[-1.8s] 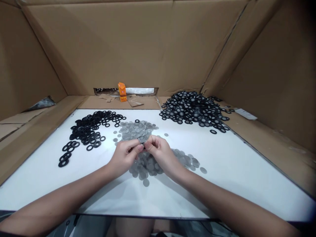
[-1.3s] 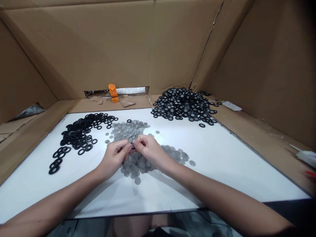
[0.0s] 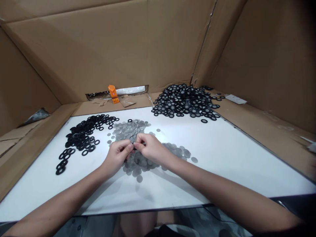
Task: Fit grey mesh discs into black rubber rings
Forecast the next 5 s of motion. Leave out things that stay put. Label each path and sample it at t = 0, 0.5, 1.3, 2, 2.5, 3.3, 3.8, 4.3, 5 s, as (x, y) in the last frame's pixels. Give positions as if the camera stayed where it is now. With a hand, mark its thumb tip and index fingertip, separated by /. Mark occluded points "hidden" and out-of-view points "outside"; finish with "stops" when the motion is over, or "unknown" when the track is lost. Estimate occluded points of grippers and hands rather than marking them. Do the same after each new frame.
black rubber ring: (133, 145) (129, 140) (131, 144) (130, 143) (130, 145) (131, 145) (131, 143) (132, 142) (129, 146)
left hand: (133, 143)/(126, 157) (126, 141)/(124, 155) (127, 140)/(119, 152) (128, 144)/(122, 154) (126, 147)/(122, 158) (127, 144)/(124, 158) (127, 140)/(125, 152) (131, 146)/(126, 155) (128, 144)/(121, 154)
right hand: (134, 144)/(139, 147) (127, 140)/(129, 147) (128, 145)/(135, 151) (127, 145)/(130, 148) (127, 148)/(134, 153) (128, 148)/(131, 151) (128, 144)/(132, 148) (129, 143)/(131, 146) (126, 148)/(129, 152)

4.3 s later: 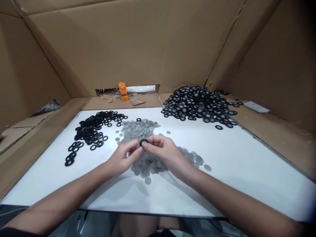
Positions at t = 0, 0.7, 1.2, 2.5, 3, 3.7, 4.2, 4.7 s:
black rubber ring: (144, 143) (140, 147) (141, 148) (141, 147) (140, 150) (154, 138) (181, 118) hidden
grey mesh disc: (144, 144) (140, 148) hidden (141, 147) (140, 150) (154, 138) (181, 118) hidden
left hand: (142, 147)/(135, 156) (139, 144)/(131, 154) (139, 148)/(128, 157) (143, 148)/(135, 157) (143, 149)/(134, 161) (136, 138)/(138, 149) (138, 138)/(138, 148) (105, 129)/(102, 128)
right hand: (142, 144)/(143, 147) (138, 149)/(140, 153) (140, 151)/(142, 154) (142, 142)/(144, 151) (141, 146)/(145, 153) (155, 134)/(156, 138) (180, 115)/(180, 120) (167, 158)/(168, 152)

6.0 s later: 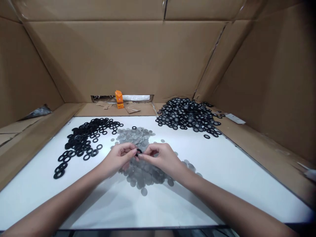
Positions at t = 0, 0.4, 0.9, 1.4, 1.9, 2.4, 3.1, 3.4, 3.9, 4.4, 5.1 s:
black rubber ring: (138, 153) (140, 154) (139, 155) (135, 155) (134, 155) (134, 156) (139, 153) (138, 157) (138, 157) (139, 160) (140, 155)
left hand: (139, 150)/(137, 156) (141, 154)/(137, 162) (138, 155)/(132, 162) (136, 151)/(130, 158) (135, 150)/(127, 159) (135, 150)/(128, 158) (136, 154)/(130, 163) (136, 154)/(128, 162) (133, 156)/(131, 163) (137, 155)/(131, 163) (138, 156)/(132, 165)
right hand: (140, 155)/(146, 160) (140, 155)/(143, 155) (139, 154)/(141, 158) (135, 150)/(137, 156) (133, 149)/(137, 158) (134, 156)/(137, 160) (136, 153)/(138, 157) (135, 158)/(140, 164) (136, 159)/(140, 162) (138, 161)/(141, 164) (138, 158)/(141, 160)

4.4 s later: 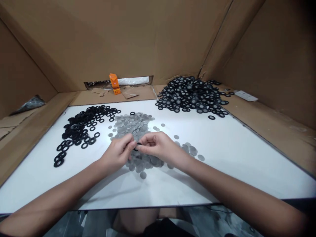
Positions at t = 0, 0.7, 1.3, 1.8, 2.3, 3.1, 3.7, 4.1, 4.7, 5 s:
black rubber ring: (137, 145) (138, 141) (137, 143) (138, 143) (136, 140) stops
left hand: (136, 141)/(130, 149) (136, 142)/(130, 151) (135, 143)/(132, 150) (136, 142)/(131, 153) (135, 139)/(128, 149) (133, 136)/(125, 147) (131, 134)/(126, 148) (132, 140)/(130, 146) stops
right hand: (136, 147)/(139, 150) (135, 144)/(139, 146) (135, 142)/(138, 146) (133, 146)/(138, 147) (131, 141)/(136, 143) (131, 140)/(133, 143) (130, 142)/(133, 146) (134, 140)/(138, 143) (133, 142)/(135, 143) (133, 143)/(135, 144)

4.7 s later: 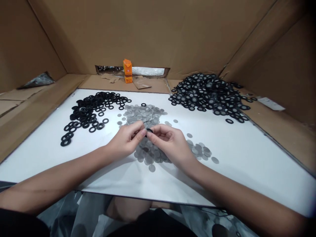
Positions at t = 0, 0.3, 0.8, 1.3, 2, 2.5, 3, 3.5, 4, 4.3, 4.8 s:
left hand: (147, 131)/(139, 139) (146, 133)/(139, 139) (148, 131)/(136, 141) (148, 138)/(141, 147) (149, 130)/(140, 141) (149, 130)/(142, 138) (148, 132)/(139, 141) (148, 133)/(140, 145) (146, 135)/(141, 144) (145, 135)/(146, 143) (145, 135)/(140, 139)
right hand: (147, 133)/(148, 135) (147, 134)/(149, 136) (146, 135)/(148, 136) (150, 132)/(152, 135) (147, 134)/(151, 141) (147, 132)/(149, 138) (147, 135)/(146, 136) (147, 137)/(148, 137) (148, 138)/(150, 138) (148, 138)/(150, 139) (151, 139)/(150, 140)

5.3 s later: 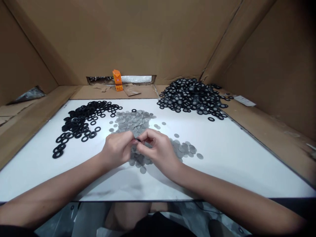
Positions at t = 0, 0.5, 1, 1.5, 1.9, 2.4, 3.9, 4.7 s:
left hand: (133, 138)/(130, 146) (137, 132)/(132, 142) (135, 133)/(132, 142) (137, 133)/(131, 143) (137, 134)/(128, 143) (141, 143)/(127, 147) (136, 131)/(130, 140) (134, 128)/(129, 139)
right hand: (139, 143)/(141, 145) (137, 135)/(137, 139) (136, 134)/(138, 140) (137, 138)/(140, 142) (136, 138)/(139, 142) (137, 141)/(140, 143) (139, 135)/(142, 142) (160, 118)/(164, 124)

